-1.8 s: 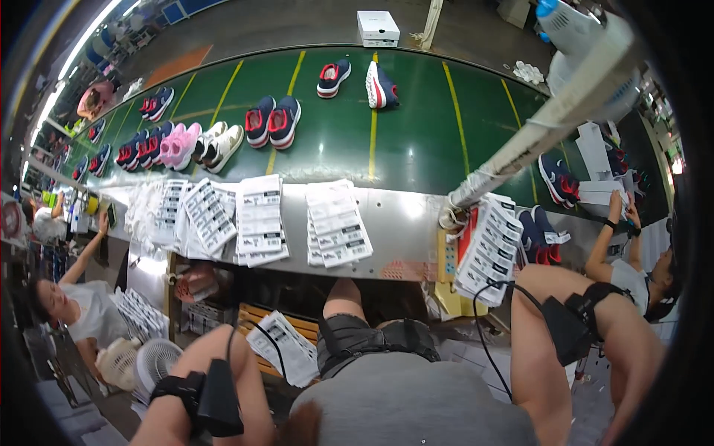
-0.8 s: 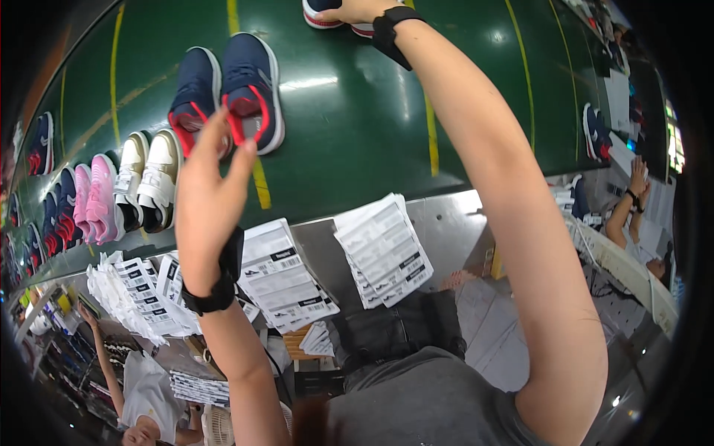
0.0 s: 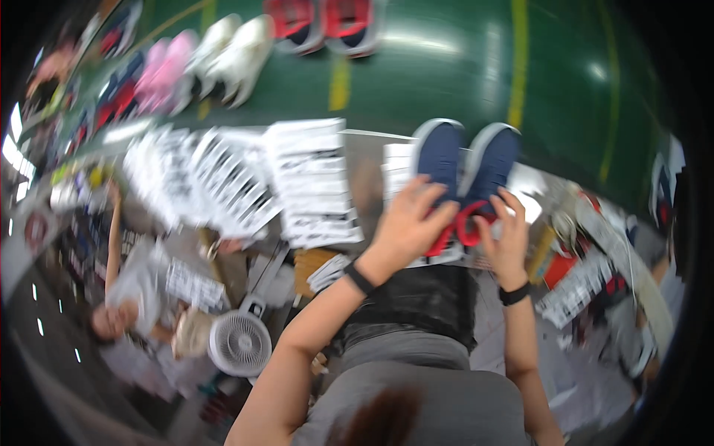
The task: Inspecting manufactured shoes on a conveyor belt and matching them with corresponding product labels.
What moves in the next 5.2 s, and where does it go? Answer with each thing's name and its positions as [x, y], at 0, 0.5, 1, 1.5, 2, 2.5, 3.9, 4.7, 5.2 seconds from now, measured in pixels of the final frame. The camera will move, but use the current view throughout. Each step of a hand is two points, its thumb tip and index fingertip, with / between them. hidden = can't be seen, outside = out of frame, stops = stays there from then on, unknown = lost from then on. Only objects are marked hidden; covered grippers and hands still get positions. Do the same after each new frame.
navy sneaker with red lining: [486, 178] [493, 183] [491, 180] [491, 179] [487, 183] [486, 186] [485, 186] [486, 196] [484, 195]
stack of label sheets: [328, 273] [328, 273] [328, 273] [328, 273] [328, 273] [328, 273] [357, 280] [345, 287] [336, 283]
left hand: [436, 223]/[451, 204] [458, 218]/[455, 212] [452, 214]/[454, 205] [454, 212]/[457, 202] [451, 213]/[454, 199] [462, 204]/[462, 183] [341, 272]/[337, 273] [333, 263]/[337, 257] [324, 252]/[330, 248]
right hand: [484, 218]/[495, 197] [504, 200]/[514, 187] [498, 198]/[508, 184] [500, 199]/[509, 185] [492, 198]/[503, 184] [496, 187]/[507, 173] [497, 177]/[508, 160] [486, 180]/[497, 166] [483, 183]/[495, 168]

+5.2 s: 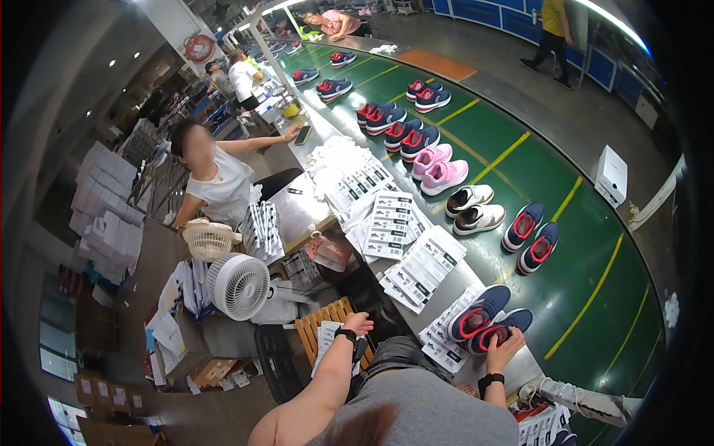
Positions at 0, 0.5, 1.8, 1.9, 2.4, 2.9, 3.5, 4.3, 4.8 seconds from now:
navy sneaker with red lining: [480, 313] [480, 313] [492, 318] [491, 318] [491, 309] [496, 310] [504, 310] [565, 332] [565, 332]
navy sneaker with red lining: [501, 331] [501, 332] [514, 327] [515, 327] [513, 323] [529, 332] [531, 367] [583, 341] [583, 341]
left hand: [367, 313]/[367, 318] [401, 324]/[390, 327] [513, 307]/[514, 302] [514, 304]/[514, 301] [488, 310]/[501, 308] [495, 299]/[514, 290] [527, 315]/[537, 303] [432, 245]/[435, 239] [374, 226]/[367, 224]
right hand: [498, 336]/[511, 329] [498, 339]/[511, 331] [528, 318]/[526, 317] [529, 316]/[526, 319] [502, 336]/[511, 325] [527, 350]/[541, 330] [514, 418]/[529, 414] [532, 336]/[538, 333] [421, 275]/[421, 271]

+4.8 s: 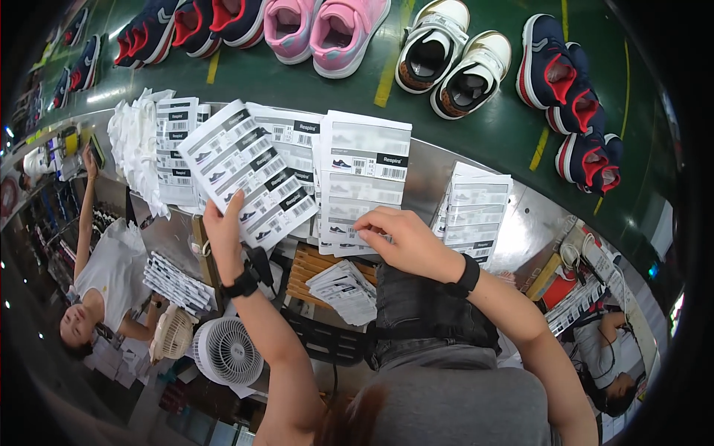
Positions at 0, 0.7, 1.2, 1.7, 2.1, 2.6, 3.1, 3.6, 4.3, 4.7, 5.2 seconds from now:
navy sneaker with red lining: [544, 61] [544, 61] [544, 61] [544, 61] [535, 85] [532, 93] [539, 147] [538, 156] [529, 174] [542, 180] [559, 124]
navy sneaker with red lining: [575, 91] [575, 91] [575, 91] [575, 91] [566, 113] [552, 128] [569, 175] [562, 189] [572, 215] [583, 228] [588, 175]
pair of white and gold sneakers: [453, 61] [453, 61] [453, 61] [436, 26] [463, 31] stops
sheet of shoe labels: [245, 175] [274, 172] [248, 175] [268, 158] stops
small barcode label: hidden [403, 234] [619, 186] [632, 195] [640, 201] stops
left hand: [239, 195]/[230, 190] [277, 218]/[253, 183] [238, 190]/[214, 174] [430, 89]/[411, 71] [516, 120]/[524, 87] [521, 122]/[542, 106] [550, 128]/[553, 116] [564, 129]/[556, 124] [517, 178]/[541, 142] [537, 166]/[537, 135] [538, 125]/[542, 88]
right hand: [365, 238]/[359, 224] [406, 237]/[418, 212] [618, 199]/[621, 204] [609, 158]/[628, 164] [525, 151]/[538, 137] [542, 158]/[558, 145] [569, 148]/[573, 141] [570, 137]/[563, 137] [567, 228]/[575, 183] [593, 211]/[600, 181] [583, 193]/[587, 179]

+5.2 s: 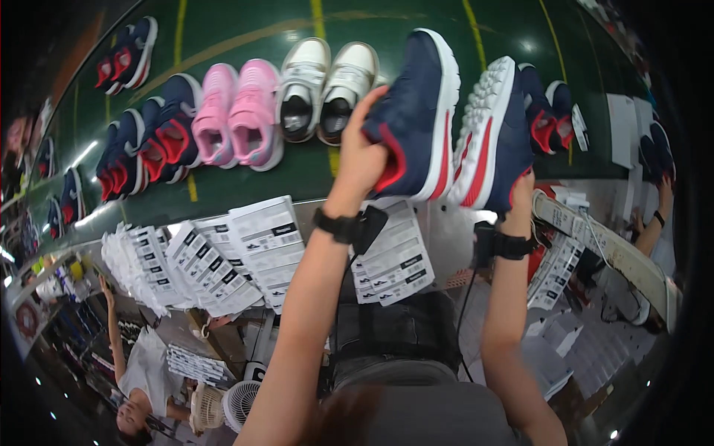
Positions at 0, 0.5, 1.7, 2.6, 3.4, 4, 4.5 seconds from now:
navy sneaker with red lining: [493, 136] [472, 109] stops
pink sneaker: [216, 114] [216, 114] [216, 114] [216, 114] [222, 133] [310, 233] [312, 240]
pink sneaker: [255, 115] [255, 115] [255, 115] [255, 115] [279, 117] [364, 238] [361, 240]
pair of navy sneakers with red lining: [168, 128] [168, 128] [168, 128] [170, 134] [175, 142] stops
sheet of shoe labels: [212, 268] [202, 270] [228, 278] [184, 272] stops
small barcode label: hidden hidden [211, 280] [452, 107] stops
left hand: [381, 138]/[372, 100] [220, 271]/[194, 269] [241, 332]/[229, 317] [213, 185]/[185, 159] [208, 196]/[188, 178] [309, 274]/[289, 245] [308, 224]/[305, 209]
right hand: [497, 156]/[499, 139] [424, 182]/[429, 156] [245, 290]/[230, 284] [453, 109]/[503, 104] [244, 188]/[250, 160] [362, 299]/[361, 282] [354, 203]/[356, 198]

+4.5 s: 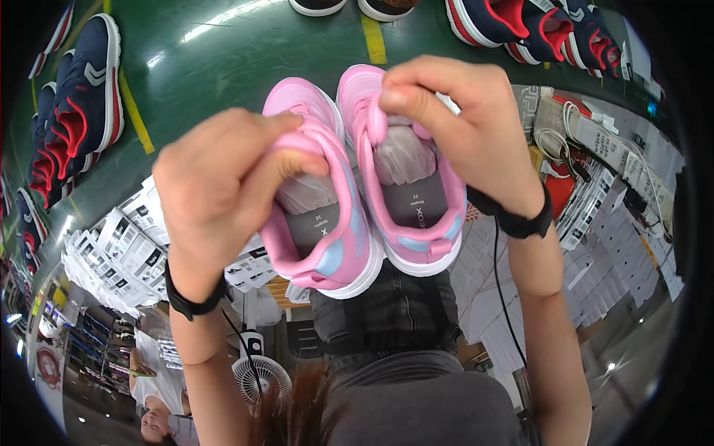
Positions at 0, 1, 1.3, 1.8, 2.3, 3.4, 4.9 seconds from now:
pink sneaker: [321, 190] [317, 170] [323, 207] [144, 273] [304, 289] [393, 202] [393, 202]
pink sneaker: [404, 173] [391, 159] [435, 184] [504, 194] [503, 181] [435, 215] [435, 215]
stack of label sheets: [299, 308] [299, 308] [299, 308] [299, 308] [299, 308] [328, 299] [312, 303]
left hand: [303, 154]/[294, 124] [325, 222]/[339, 186] [289, 241]/[315, 149] [209, 227]/[151, 78] [398, 246]/[355, 182] [341, 296]/[329, 299] [345, 290]/[314, 297]
right hand: [394, 106]/[393, 98] [425, 203]/[412, 148] [479, 199]/[443, 120] [482, 361]/[532, 270] [543, 306]/[556, 266] [358, 311]/[355, 307] [347, 272]/[334, 252]

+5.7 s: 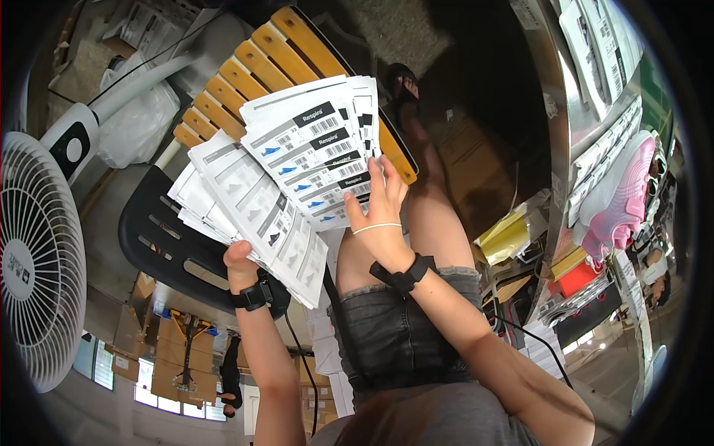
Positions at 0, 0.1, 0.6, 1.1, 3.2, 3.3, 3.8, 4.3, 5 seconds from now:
stack of label sheets: [292, 178] [289, 179] [295, 172] [292, 167] [306, 167] [303, 172] [315, 204] [317, 194] [317, 191]
left hand: [251, 243]/[259, 200] [248, 244]/[256, 202] [237, 247]/[242, 208] [252, 233]/[235, 204] [268, 215]/[262, 185] [268, 217]/[265, 182] [300, 261]/[291, 181] [280, 213]/[272, 178] [275, 196]/[261, 161]
right hand: [352, 197]/[376, 161] [353, 198]/[375, 164] [272, 264]/[267, 227] [296, 273]/[294, 233] [366, 197]/[346, 185] [366, 197]/[347, 187] [342, 176]/[339, 172] [334, 154]/[330, 156] [337, 122]/[339, 129]

